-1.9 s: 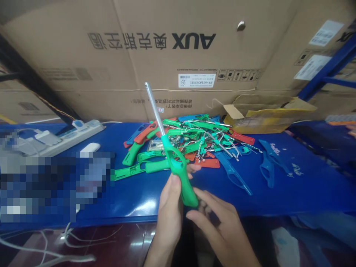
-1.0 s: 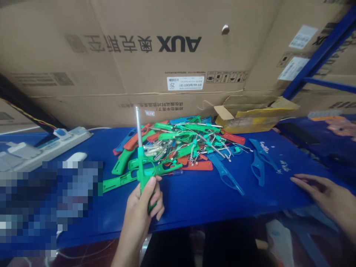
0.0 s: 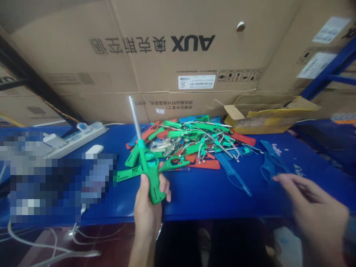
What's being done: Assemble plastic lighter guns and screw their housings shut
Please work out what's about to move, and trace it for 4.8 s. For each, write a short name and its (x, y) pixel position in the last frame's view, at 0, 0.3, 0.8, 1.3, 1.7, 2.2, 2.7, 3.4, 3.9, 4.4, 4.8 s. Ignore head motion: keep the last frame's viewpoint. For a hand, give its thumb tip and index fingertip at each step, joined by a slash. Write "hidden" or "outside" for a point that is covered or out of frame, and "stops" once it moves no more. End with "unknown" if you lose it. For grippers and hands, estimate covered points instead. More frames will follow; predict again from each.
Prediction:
assembled green lighter gun: (146, 162) (160, 159) (165, 157) (161, 156) (140, 165) (125, 173) (141, 165) (158, 165) (162, 163) stops
red-handled screwdriver: (181, 169) (181, 169) (181, 169) (181, 169) (181, 169) (179, 172) (178, 175) (203, 198) (198, 194) stops
small screw: (228, 188) (183, 196) (177, 194) hidden hidden hidden hidden hidden hidden hidden hidden
left hand: (147, 170)/(163, 163) (156, 170)/(172, 174) (161, 172)/(178, 179) (161, 176)/(183, 185) (143, 180)/(167, 185) (129, 182)/(147, 181) (138, 173)/(151, 168) (155, 169)/(170, 169) (159, 168)/(169, 181) stops

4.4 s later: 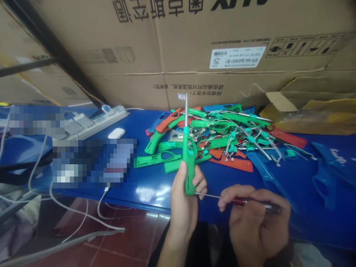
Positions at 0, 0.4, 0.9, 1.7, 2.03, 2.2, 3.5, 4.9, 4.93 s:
red-handled screwdriver: (236, 200) (237, 200) (234, 202) (241, 210) (240, 196) (236, 196) (234, 194) (232, 201) (232, 200)
left hand: (186, 160)/(195, 179) (185, 160)/(195, 179) (187, 160)/(194, 178) (188, 162)/(195, 176) (191, 163)/(197, 164) (189, 163)/(188, 159) (190, 162)/(189, 161) (190, 162)/(188, 165) (189, 162)/(187, 165)
right hand: (252, 198)/(255, 200) (257, 195)/(259, 197) (254, 206)/(256, 198) (232, 203)/(224, 211) (236, 191)/(243, 190) (235, 195)/(236, 195) (235, 193)/(231, 200) (232, 204)/(232, 204) (232, 205)/(231, 201)

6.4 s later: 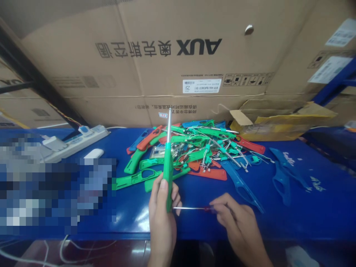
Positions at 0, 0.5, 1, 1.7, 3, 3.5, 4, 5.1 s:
right hand: (214, 202)/(211, 214) (210, 208)/(206, 212) (211, 208)/(207, 215) (205, 211)/(207, 215) (204, 214)/(204, 211) (202, 220)/(202, 218) (203, 216)/(202, 213) (203, 212)/(204, 212)

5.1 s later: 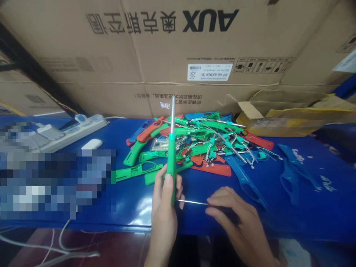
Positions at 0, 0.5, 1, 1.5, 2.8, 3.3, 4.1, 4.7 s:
assembled green lighter gun: (172, 156) (174, 157) (168, 159) (172, 158) (155, 175) (143, 175) (147, 176) (149, 176)
red-handled screwdriver: (210, 205) (210, 207) (202, 211) (201, 214) (221, 187) (221, 188) (236, 185) (238, 186)
left hand: (172, 170)/(173, 168) (173, 172)/(174, 168) (166, 170)/(170, 173) (167, 176)/(173, 171) (160, 181)/(177, 211) (158, 182)/(162, 213) (160, 180)/(162, 209) (158, 179)/(165, 209)
right hand: (207, 209)/(207, 209) (207, 198)/(214, 219) (197, 214)/(194, 214) (199, 214)/(197, 225) (221, 188)/(216, 186) (220, 187)/(215, 187) (232, 185)/(227, 181) (229, 185)/(236, 184)

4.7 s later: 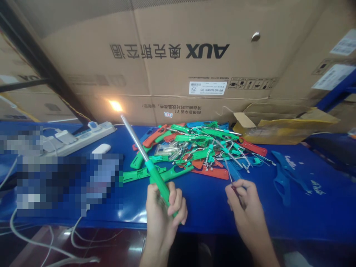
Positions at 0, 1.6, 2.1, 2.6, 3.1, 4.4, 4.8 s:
red-handled screwdriver: (234, 187) hidden hidden hidden (227, 194) (237, 187) (237, 187)
green lighter housing shell: (171, 174) (171, 174) (171, 174) (171, 174) (172, 170) (162, 155) (163, 158)
blue housing half: (237, 175) (237, 175) (237, 175) (237, 175) (237, 175) (255, 184) (249, 182)
left hand: (164, 178)/(169, 205) (189, 195)/(221, 212) (192, 197)/(222, 212) (201, 191)/(210, 189) (171, 176)/(173, 164) (168, 165)/(169, 152) (196, 183)/(198, 172)

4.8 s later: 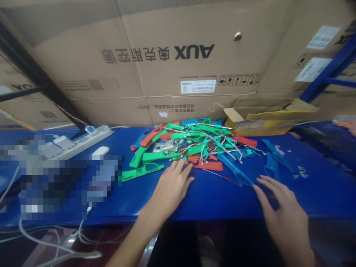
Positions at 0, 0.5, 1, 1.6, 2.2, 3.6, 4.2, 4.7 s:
green housing half with open trigger guard: (140, 171) (137, 171) (188, 190) (187, 183) (184, 182) (174, 182) stops
metal nozzle tube with green collar and wires: hidden hidden hidden hidden (208, 140) (190, 179) (189, 188) (157, 194)
left hand: (192, 176)/(194, 166) (150, 179)/(144, 173) (185, 213)/(193, 203) (177, 185)/(182, 179) (167, 183)/(173, 180) (175, 192)/(177, 186) (173, 198)/(178, 183) (165, 193)/(168, 192)
right hand: (255, 188)/(255, 181) (226, 199)/(221, 184) (195, 204)/(189, 188) (204, 153)/(198, 148) (211, 140)/(205, 137) (180, 179)/(176, 180) (180, 191)/(174, 182) (217, 190)/(207, 170)

